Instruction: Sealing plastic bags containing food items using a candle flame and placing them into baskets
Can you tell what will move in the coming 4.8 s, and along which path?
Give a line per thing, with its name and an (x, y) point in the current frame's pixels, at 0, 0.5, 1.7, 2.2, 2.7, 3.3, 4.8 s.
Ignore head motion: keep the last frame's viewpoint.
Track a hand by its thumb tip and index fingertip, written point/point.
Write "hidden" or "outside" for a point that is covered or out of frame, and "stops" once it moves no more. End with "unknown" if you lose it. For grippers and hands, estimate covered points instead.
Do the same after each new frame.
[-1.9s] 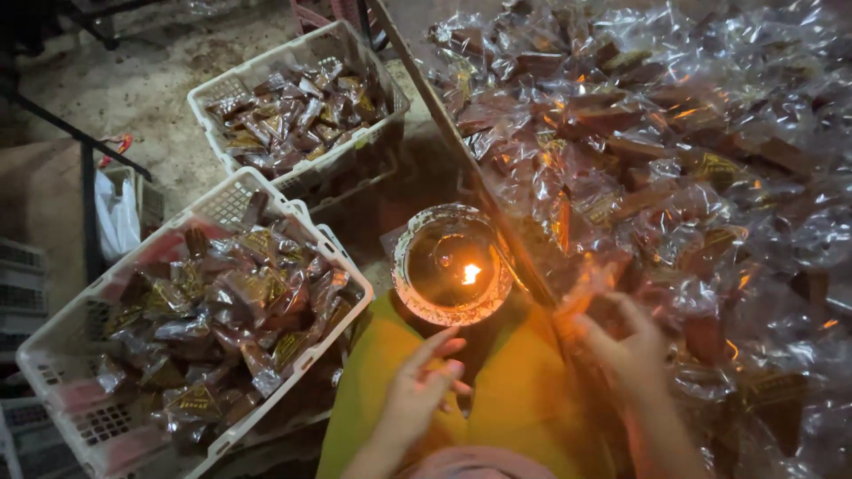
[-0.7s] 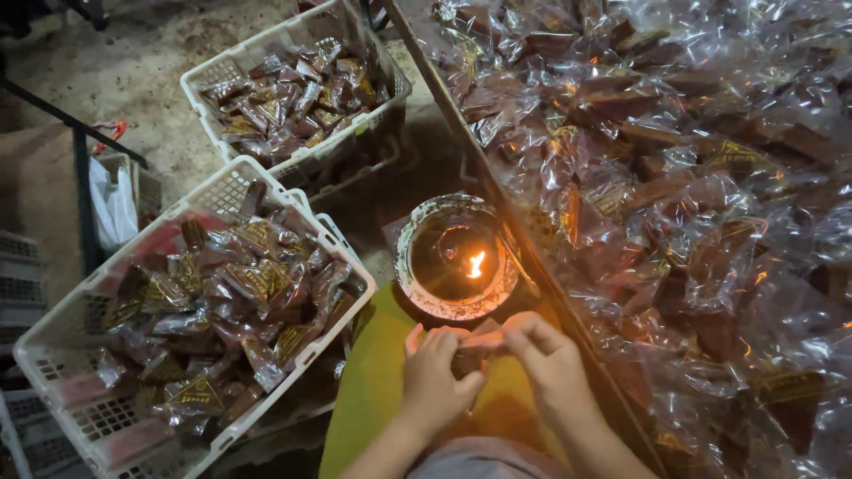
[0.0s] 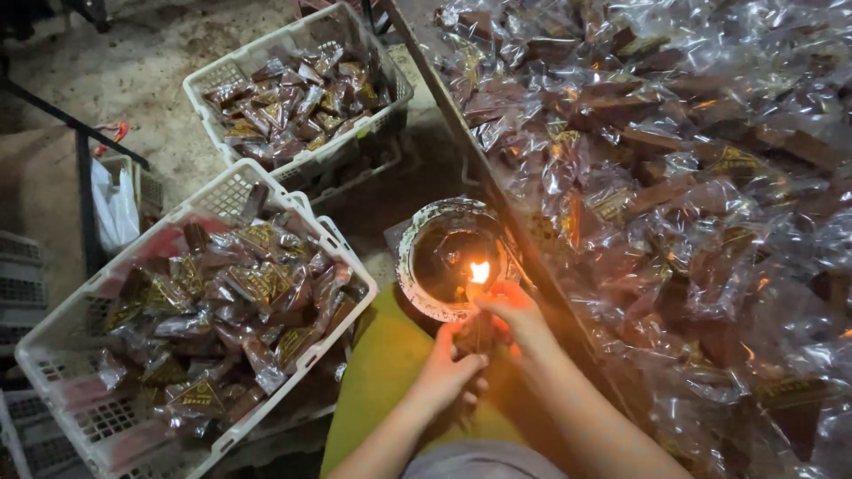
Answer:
brown triangular snack in clear bag: (475, 330) (309, 337) (226, 395) stops
brown triangular snack in clear bag: hidden hidden (524, 366) (496, 361) (483, 354) (482, 311) (245, 354)
left hand: (481, 358)/(474, 333) (338, 331)/(300, 308) (508, 404)/(513, 365) (475, 386)/(468, 391) (472, 367)/(466, 333) (497, 333)/(505, 349) (487, 377)/(478, 339)
right hand: (475, 302)/(492, 302) (589, 326)/(581, 324) (552, 347)/(550, 348) (543, 366)/(550, 355) (510, 351)/(531, 354) (473, 289)/(496, 294) (551, 366)/(550, 337)

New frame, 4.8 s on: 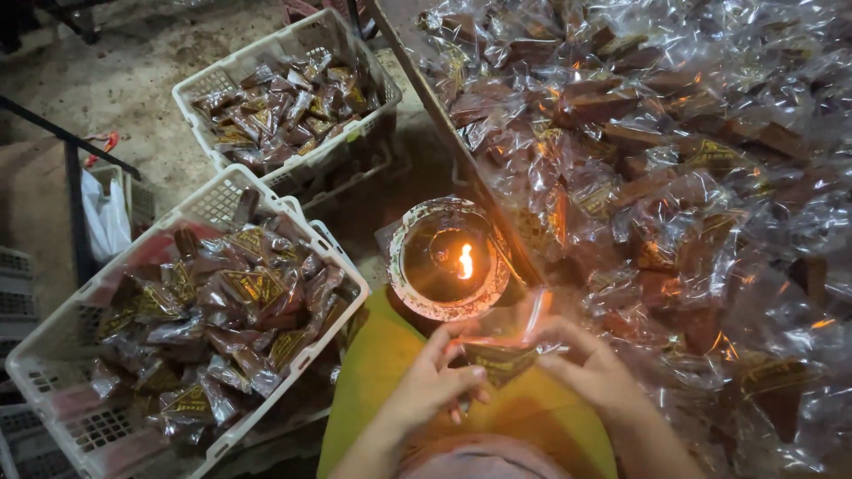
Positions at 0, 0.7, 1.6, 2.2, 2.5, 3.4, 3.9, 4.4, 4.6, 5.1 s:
brown triangular snack in clear bag: (503, 351) (488, 346) (470, 319) (465, 337) (253, 295) (253, 350) stops
brown triangular snack in clear bag: hidden hidden hidden hidden hidden (502, 406) (487, 349) (477, 356) (469, 345) (449, 324)
left hand: (478, 368)/(468, 332) (453, 347)/(452, 348) (485, 351)/(483, 350) (446, 356)/(447, 319) (288, 322)/(253, 318) (489, 397)/(483, 391) (452, 339)/(449, 335) (490, 360)/(478, 364) (488, 360)/(484, 341) (453, 350)/(443, 310)
right hand: (540, 355)/(538, 327) (531, 337)/(527, 351) (466, 292)/(467, 302) (489, 336)/(496, 328) (722, 299)/(785, 317) (553, 370)/(568, 310) (531, 359)/(532, 359) (482, 375)/(490, 338) (471, 337)/(469, 341) (475, 312)/(478, 327)

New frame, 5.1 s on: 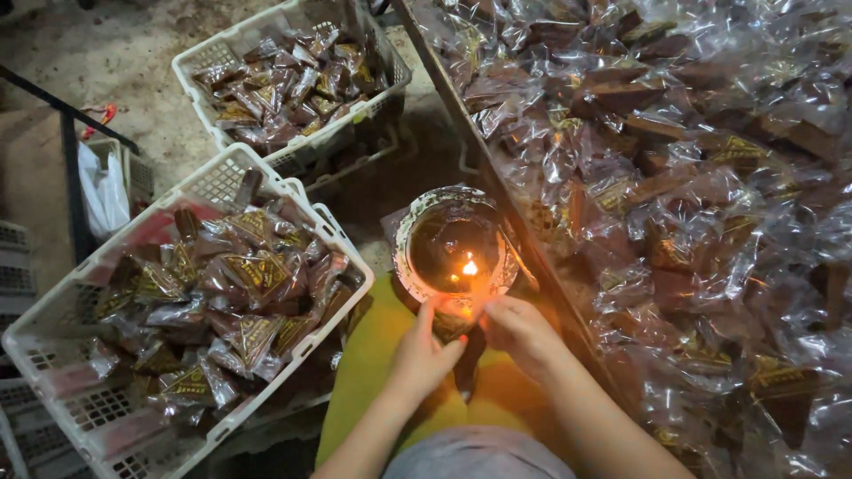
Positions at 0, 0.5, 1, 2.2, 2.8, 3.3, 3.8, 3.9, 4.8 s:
brown triangular snack in clear bag: (455, 317) (268, 303) hidden hidden hidden hidden hidden hidden hidden
brown triangular snack in clear bag: hidden hidden (591, 402) (482, 339) (487, 303) (487, 350) (205, 326) (189, 333) hidden
brown triangular snack in clear bag: hidden hidden hidden hidden hidden (643, 322) (635, 321) (644, 315) (520, 421)
left hand: (458, 344)/(449, 302) (294, 315)/(270, 295) (452, 355)/(456, 310) (489, 333)/(500, 325) (481, 353)/(459, 319) (465, 360)/(477, 322) (249, 338)/(246, 327) (304, 332)/(296, 315) (512, 420)/(509, 407)
right hand: (482, 306)/(484, 321) (617, 292)/(661, 290) (638, 357)/(621, 341) (486, 354)/(500, 297) (488, 302)/(483, 285) (493, 346)/(499, 345) (649, 329)/(647, 316) (670, 315)/(669, 312) (492, 478)/(471, 416)

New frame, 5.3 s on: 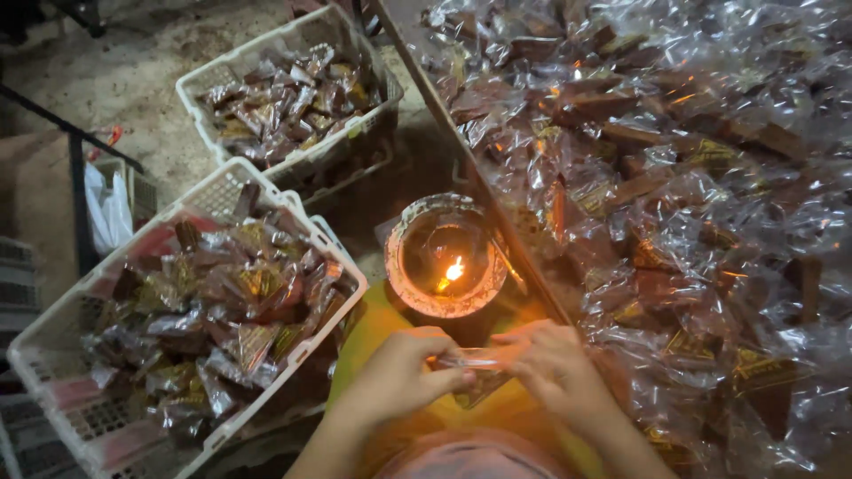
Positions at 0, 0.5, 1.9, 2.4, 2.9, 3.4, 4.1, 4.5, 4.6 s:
brown triangular snack in clear bag: (477, 373) (484, 364) (480, 320) hidden hidden hidden hidden hidden hidden
brown triangular snack in clear bag: hidden hidden (585, 243) (594, 247) (503, 352) (518, 385) (487, 366) (467, 339) (472, 322)
left hand: (470, 380)/(453, 379) (469, 394)/(474, 349) (456, 337)/(469, 290) (267, 338)/(284, 321) (479, 371)/(481, 334) (499, 405)/(477, 404) (500, 378)/(488, 358) (479, 367)/(482, 349) (479, 355)/(477, 345)
right hand: (512, 364)/(493, 359) (516, 365)/(499, 341) (480, 313)/(483, 317) (602, 257)/(619, 236) (563, 365)/(535, 318) (591, 311)/(602, 314) (503, 358)/(507, 371) (473, 329)/(469, 336) (476, 304)/(477, 315)

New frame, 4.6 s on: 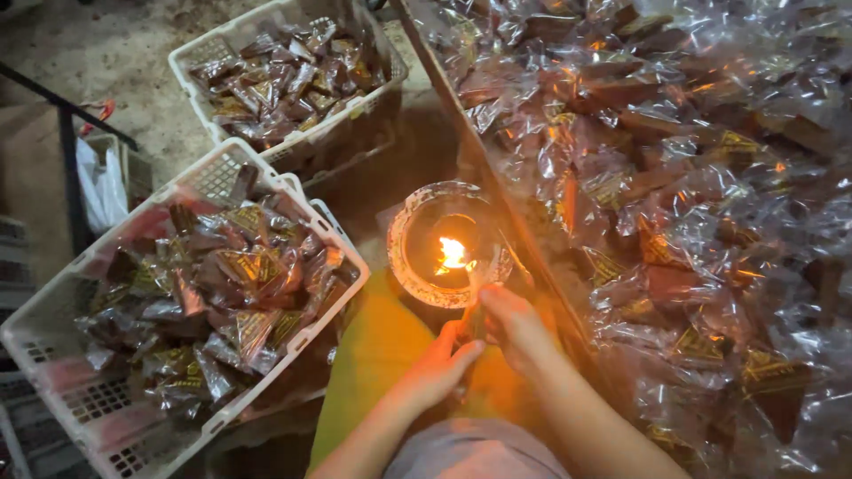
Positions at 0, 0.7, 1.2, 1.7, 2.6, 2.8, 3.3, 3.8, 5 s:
brown triangular snack in clear bag: (474, 314) (415, 354) hidden hidden hidden hidden hidden hidden hidden
brown triangular snack in clear bag: hidden hidden (518, 299) (537, 359) (515, 349) (496, 384) (482, 356) (477, 358) (456, 323)
left hand: (480, 347)/(477, 336) (402, 311)/(427, 321) (478, 324)/(497, 304) (513, 357)/(514, 354) (477, 362)/(482, 322) (480, 369)/(485, 360) (466, 354)/(461, 364) (487, 376)/(480, 357) (441, 342)/(425, 294)
right hand: (478, 295)/(478, 306) (529, 260)/(532, 259) (509, 314)/(535, 278) (496, 439)/(477, 388) (506, 375)/(517, 381) (510, 353)/(504, 349) (495, 363)/(499, 350) (497, 329)/(505, 322) (498, 293)/(496, 311)

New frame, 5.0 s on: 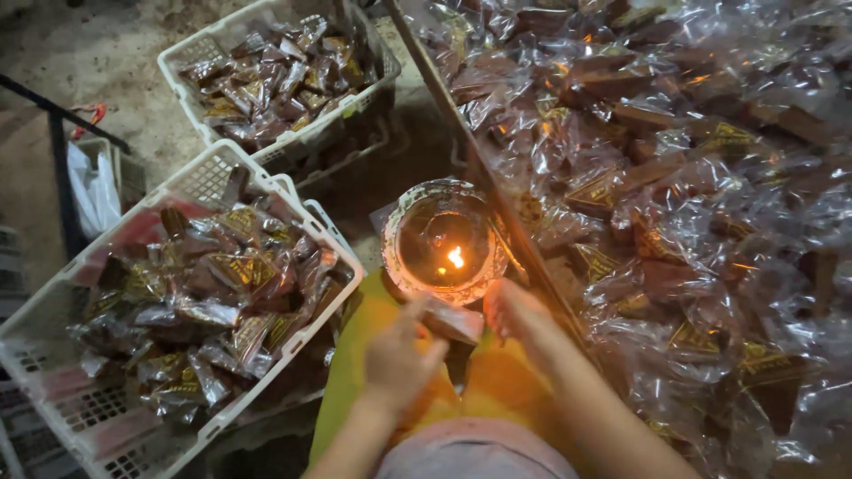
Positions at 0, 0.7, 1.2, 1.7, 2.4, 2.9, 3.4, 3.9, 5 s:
brown triangular snack in clear bag: (453, 321) (203, 351) hidden hidden hidden hidden hidden hidden hidden
brown triangular snack in clear bag: hidden (564, 342) (519, 376) (467, 360) (453, 340) (480, 297) (473, 362) (267, 277) hidden
brown triangular snack in clear bag: (594, 263) (594, 263) (594, 263) (594, 263) (594, 263) (594, 263) (594, 263) (573, 250) (472, 352)
left hand: (438, 340)/(422, 291) (488, 372)/(479, 312) (498, 357)/(497, 373) (451, 331)/(448, 326) (427, 312)/(427, 327) (459, 341)/(450, 322) (476, 367)/(474, 327) (345, 324)/(338, 309) (491, 370)/(490, 352)
right hand: (496, 290)/(493, 309) (592, 300)/(587, 302) (564, 320)/(577, 311) (503, 358)/(506, 378) (476, 358)/(468, 336) (487, 301)/(475, 296) (488, 339)/(504, 338) (588, 274)/(590, 269) (496, 368)/(495, 375)

